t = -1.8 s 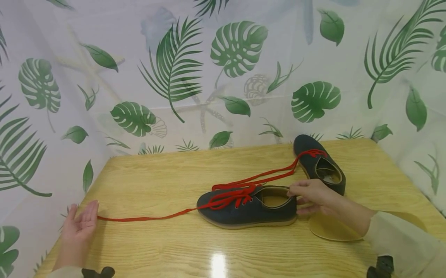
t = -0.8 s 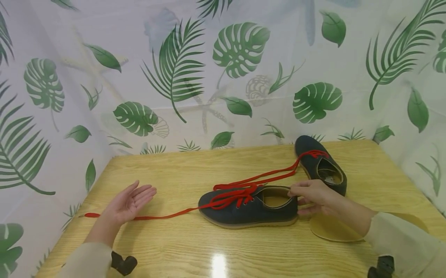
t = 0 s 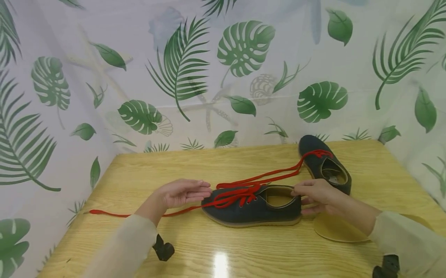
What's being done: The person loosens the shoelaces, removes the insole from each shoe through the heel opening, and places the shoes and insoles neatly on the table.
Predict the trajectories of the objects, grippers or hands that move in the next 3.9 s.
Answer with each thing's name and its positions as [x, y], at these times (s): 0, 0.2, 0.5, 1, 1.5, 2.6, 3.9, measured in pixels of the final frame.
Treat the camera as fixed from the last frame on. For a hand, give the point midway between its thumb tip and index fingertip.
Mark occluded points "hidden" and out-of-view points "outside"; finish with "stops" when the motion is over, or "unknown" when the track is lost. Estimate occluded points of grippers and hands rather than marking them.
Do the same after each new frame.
red shoelace: [213, 204] [213, 204] [213, 204] [213, 204] [219, 203] [230, 182] [206, 171]
left hand: [214, 180] [225, 177] [238, 175] [256, 173] [263, 184] [243, 144] [177, 138]

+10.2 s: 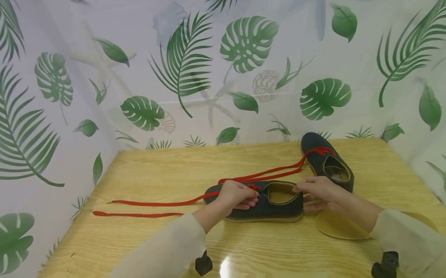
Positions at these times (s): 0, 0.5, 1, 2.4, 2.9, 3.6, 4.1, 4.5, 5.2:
red shoelace: [181, 204] [181, 203] [181, 203] [187, 202] [192, 197] [221, 173] [205, 178] [194, 184] [181, 189]
left hand: [262, 190] [258, 193] [261, 190] [252, 183] [246, 174] [224, 158] [194, 164] [172, 170] [140, 177]

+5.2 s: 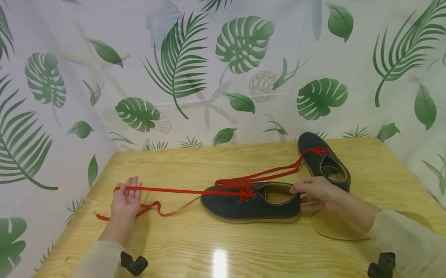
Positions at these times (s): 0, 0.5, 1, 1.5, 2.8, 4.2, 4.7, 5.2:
red shoelace: [178, 191] [178, 204] stops
left hand: [136, 179] [123, 188] [144, 175] [173, 166] [250, 191] unknown
right hand: [291, 185] [291, 185] [291, 185] [291, 185] [291, 185] [277, 191] stops

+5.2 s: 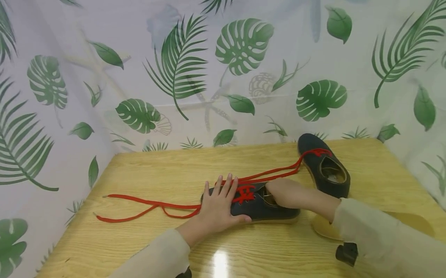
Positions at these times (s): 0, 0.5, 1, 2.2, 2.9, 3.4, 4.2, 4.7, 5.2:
tan insole: hidden [277, 198] [278, 194] [293, 187] [293, 185] [294, 184] [303, 180] [305, 178] [307, 177]
right hand: [275, 194] [270, 186] [274, 182] [302, 172] [285, 193] [290, 194] [307, 184] [297, 186] [290, 189]

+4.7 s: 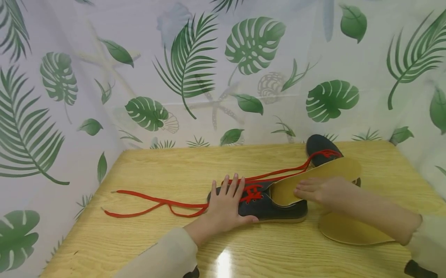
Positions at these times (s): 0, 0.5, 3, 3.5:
tan insole: [314, 181] [316, 179] hidden [393, 268]

